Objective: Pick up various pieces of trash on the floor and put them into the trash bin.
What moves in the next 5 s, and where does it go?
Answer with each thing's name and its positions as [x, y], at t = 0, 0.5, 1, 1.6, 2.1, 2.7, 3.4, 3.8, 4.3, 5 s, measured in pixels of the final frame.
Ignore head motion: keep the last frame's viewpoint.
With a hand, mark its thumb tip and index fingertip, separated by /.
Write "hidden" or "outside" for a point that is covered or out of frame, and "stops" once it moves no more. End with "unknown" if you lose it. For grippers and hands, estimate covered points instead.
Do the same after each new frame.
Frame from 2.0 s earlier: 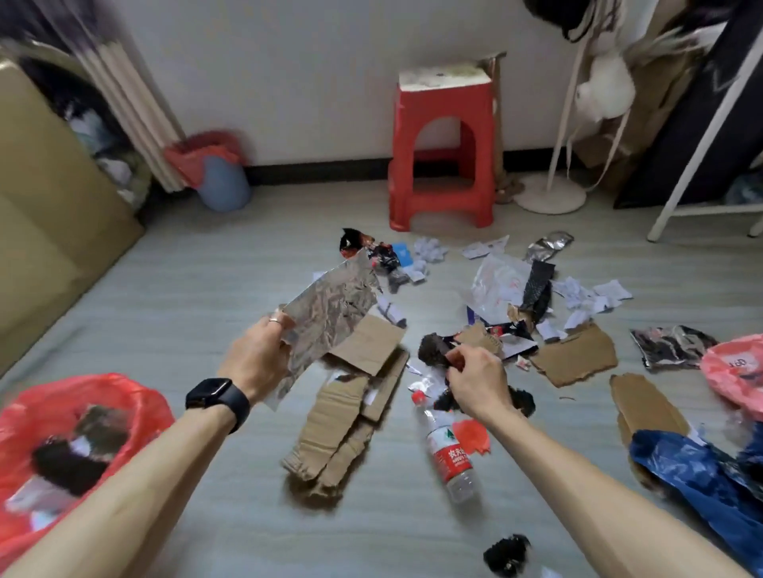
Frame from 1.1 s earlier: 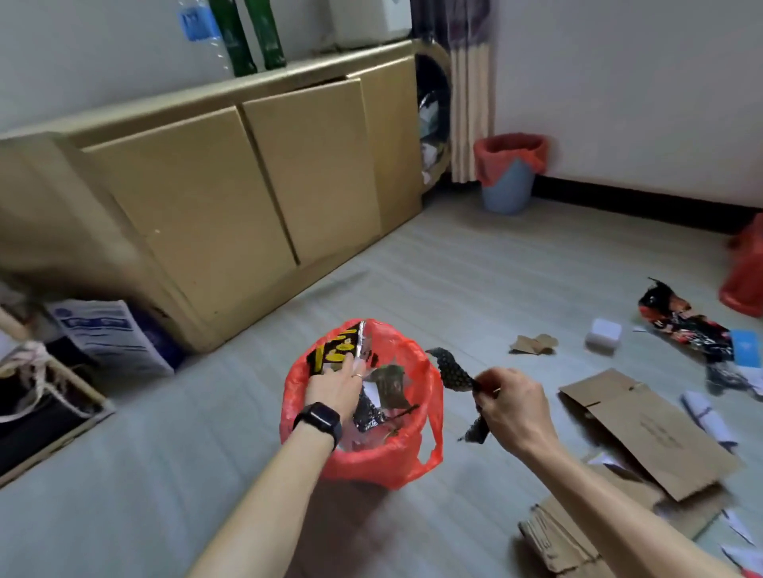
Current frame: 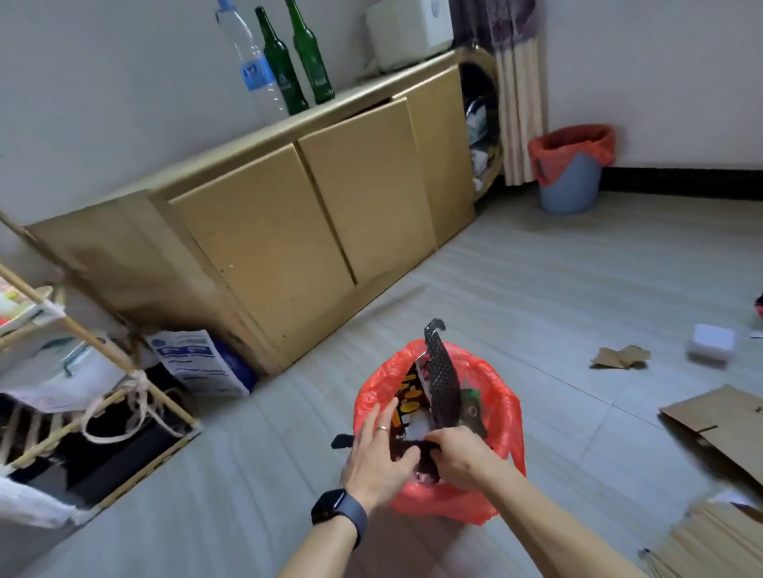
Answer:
silver foil snack wrapper: [412, 393] [413, 381] [406, 437] [402, 438] [399, 439] [376, 434] stops
long black bubble wrap strip: [441, 391] [465, 379] [442, 431] [430, 448] [426, 427] [352, 412] stops
perforated trash basket with red liner: [441, 427] [441, 427] [427, 437] [424, 444] [415, 444] [414, 435] stops
left hand: [414, 447]/[394, 397] [467, 459]/[461, 415] [464, 465]/[457, 457] [483, 401]/[455, 349] [484, 461]/[467, 418] [550, 417]/[537, 403] outside outside outside outside
right hand: [437, 454]/[427, 450] [493, 446]/[482, 414] [497, 428]/[511, 390] [495, 432]/[509, 393] [494, 432]/[506, 391] [609, 481]/[618, 445] unknown

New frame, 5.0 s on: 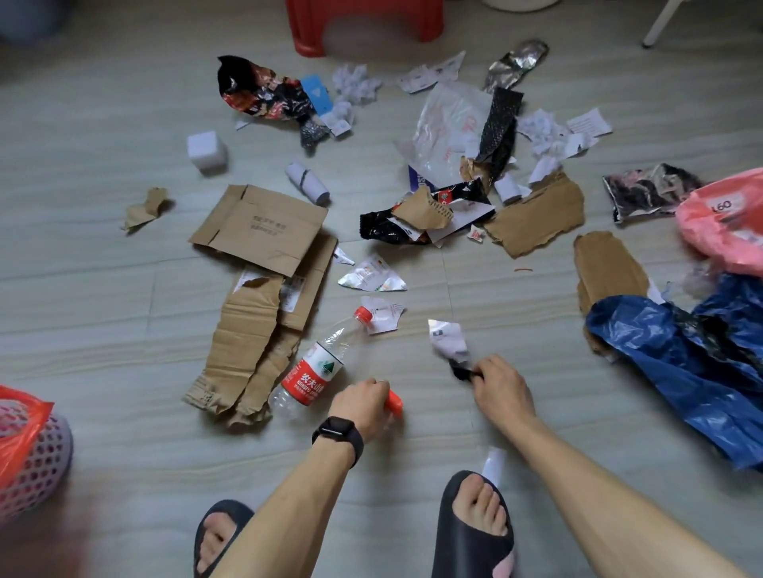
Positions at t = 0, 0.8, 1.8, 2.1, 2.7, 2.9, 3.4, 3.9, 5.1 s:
red plastic scrap: [393, 404] [240, 364] outside hidden hidden hidden hidden outside outside
crumpled black plastic scrap: [463, 369] [401, 369] outside hidden hidden hidden hidden outside outside
folded white paper scrap: [449, 340] [413, 357] outside hidden hidden hidden hidden hidden hidden
small white paper strip: [494, 465] [494, 465] [494, 465] [494, 465] [494, 465] [494, 466] [463, 442] [253, 307] hidden
tiny crumpled paper bit: hidden [385, 425] hidden hidden hidden hidden [403, 442] hidden hidden
left hand: [390, 405]/[388, 399] [220, 378]/[211, 379] outside outside [435, 443]/[438, 416] [410, 451]/[417, 417] [392, 442]/[396, 436] [129, 320]/[147, 308] outside
right hand: [481, 376]/[480, 378] [416, 374]/[413, 375] outside outside/[2, 369] [508, 498]/[527, 471] [482, 486]/[515, 474] [471, 451]/[475, 450] [239, 329]/[263, 349] [156, 338]/[183, 322]

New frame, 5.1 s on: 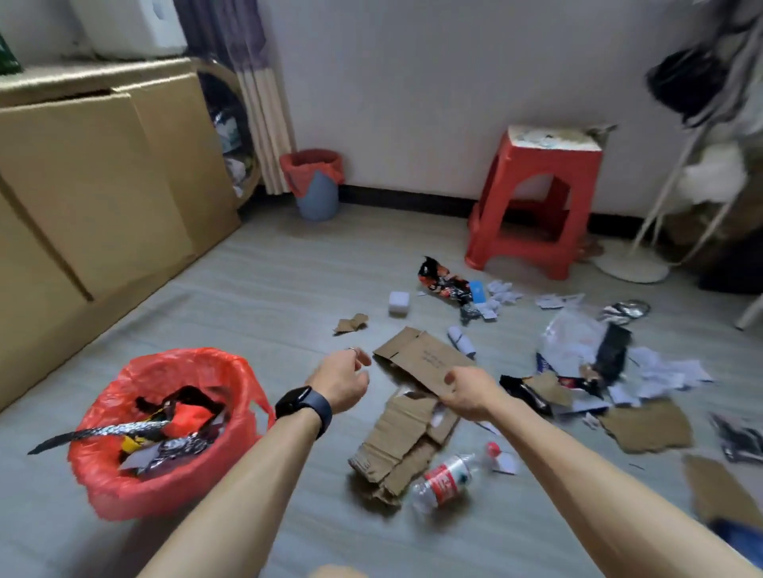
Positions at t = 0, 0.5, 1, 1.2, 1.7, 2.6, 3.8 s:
perforated trash basket with red liner: [167, 429] [167, 429] [167, 429] [167, 429] [167, 429] [167, 429] [194, 425]
triangular silver-white wrapper piece: [508, 425] [508, 425] [508, 425] [503, 423] [515, 455] [507, 450] [199, 408]
white printed paper scrap: [505, 462] [505, 462] [505, 462] [517, 467] [506, 457] [437, 415] [152, 449]
left hand: [365, 370]/[369, 361] [553, 412]/[554, 404] [524, 453]/[518, 431] [512, 468]/[508, 444] [510, 454]/[501, 460] [432, 415]/[425, 424] [216, 437]/[189, 430]
right hand: [444, 393]/[448, 392] [673, 441]/[670, 436] [539, 425]/[543, 420] [515, 422]/[531, 416] [538, 458]/[543, 458] [505, 454]/[520, 449] [231, 421]/[241, 397]

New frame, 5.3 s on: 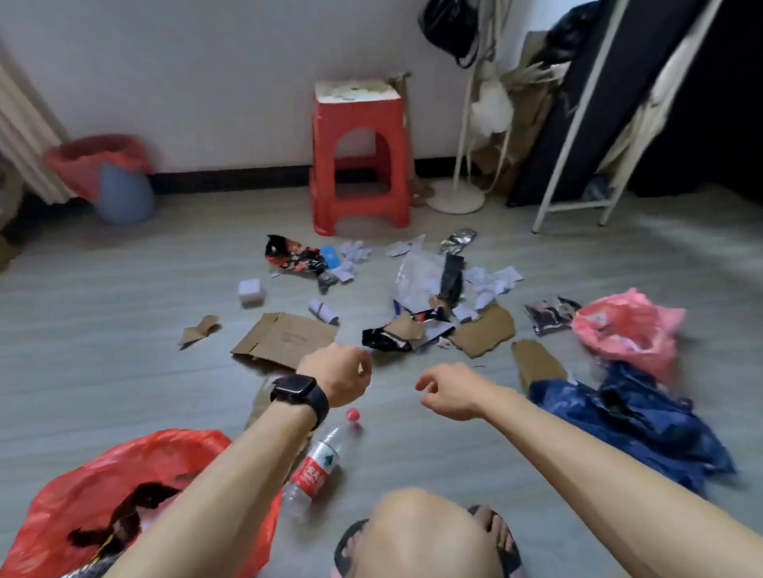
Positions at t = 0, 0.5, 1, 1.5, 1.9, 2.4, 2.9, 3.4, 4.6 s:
dark blue plastic bag: [632, 423] [632, 423] [634, 448] [503, 394] [439, 330] [420, 336] [434, 351] [397, 356] [433, 320]
left hand: [363, 369]/[366, 373] [564, 369]/[561, 369] [498, 456]/[497, 430] [551, 331]/[514, 339] [439, 321]/[434, 291] [376, 327]/[410, 321] [438, 297]/[432, 291] [378, 323]/[403, 309] [439, 305]/[435, 296]
right hand: [423, 396]/[415, 389] [652, 422]/[660, 406] [614, 449]/[629, 408] [537, 336]/[543, 347] [472, 271]/[474, 276] [440, 346]/[437, 285] [451, 312]/[440, 293] [453, 303]/[462, 270] [451, 323]/[435, 315]

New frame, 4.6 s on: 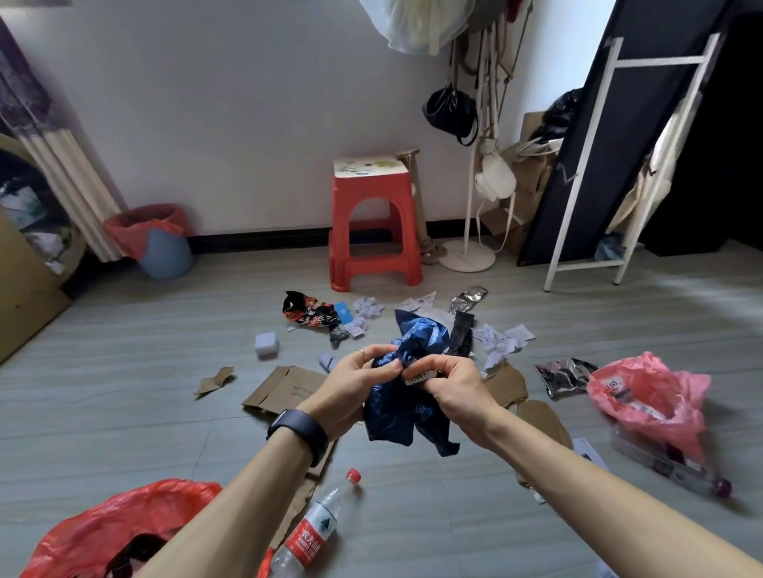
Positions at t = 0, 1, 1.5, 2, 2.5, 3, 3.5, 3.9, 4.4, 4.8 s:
dark blue plastic bag: [411, 381] [381, 377] [261, 387] outside outside outside outside stops
crumpled white paper: outside outside outside outside outside outside outside outside outside [598, 566]
left hand: [406, 368]/[406, 359] [390, 375]/[396, 344] [263, 383]/[274, 364] [161, 577]/[134, 552] outside/[159, 558] outside/[173, 551] [194, 511]/[191, 518] [390, 411]/[383, 409] [494, 486]/[487, 466] [532, 518]/[556, 499]
right hand: [422, 385]/[402, 378] [398, 381]/[386, 363] [355, 398]/[347, 388] [194, 561]/[202, 512] [190, 561]/[192, 496] [194, 563]/[195, 500] [225, 518]/[232, 465] [442, 420]/[446, 404] [589, 477]/[595, 465] outside/[594, 567]

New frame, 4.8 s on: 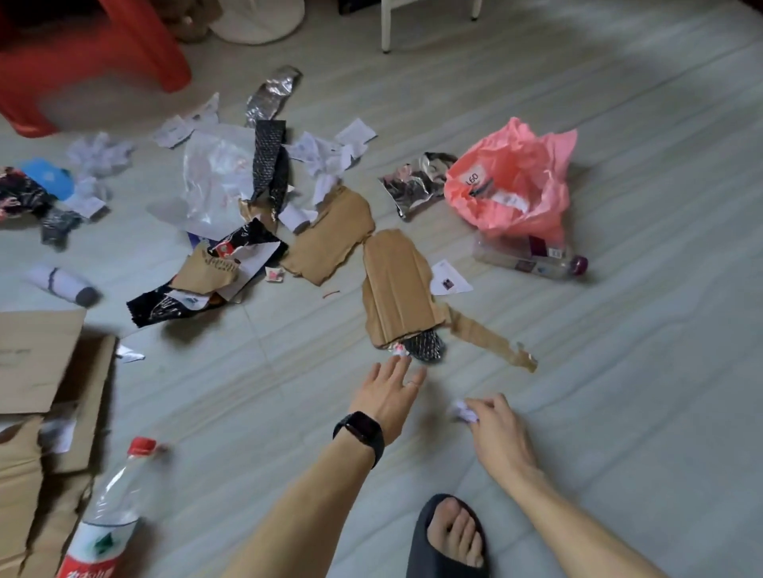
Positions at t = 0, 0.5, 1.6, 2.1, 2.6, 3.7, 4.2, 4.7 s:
crumpled white paper: [465, 412] [420, 402] [425, 303] [414, 328] outside hidden hidden hidden
small black bubble wrap piece: [423, 346] [389, 370] [357, 408] [335, 402] outside hidden hidden hidden
white paper scrap with QR code: [448, 280] [448, 280] [442, 276] [418, 317] [172, 333] hidden hidden hidden
left hand: [391, 397]/[418, 360] [367, 406]/[385, 383] [337, 424]/[341, 422] [329, 405]/[327, 402] outside outside outside outside
right hand: [472, 427]/[462, 409] [429, 400]/[419, 384] [414, 292]/[425, 298] [418, 320]/[417, 324] [131, 380]/[163, 385] outside outside [38, 396]/[73, 391]

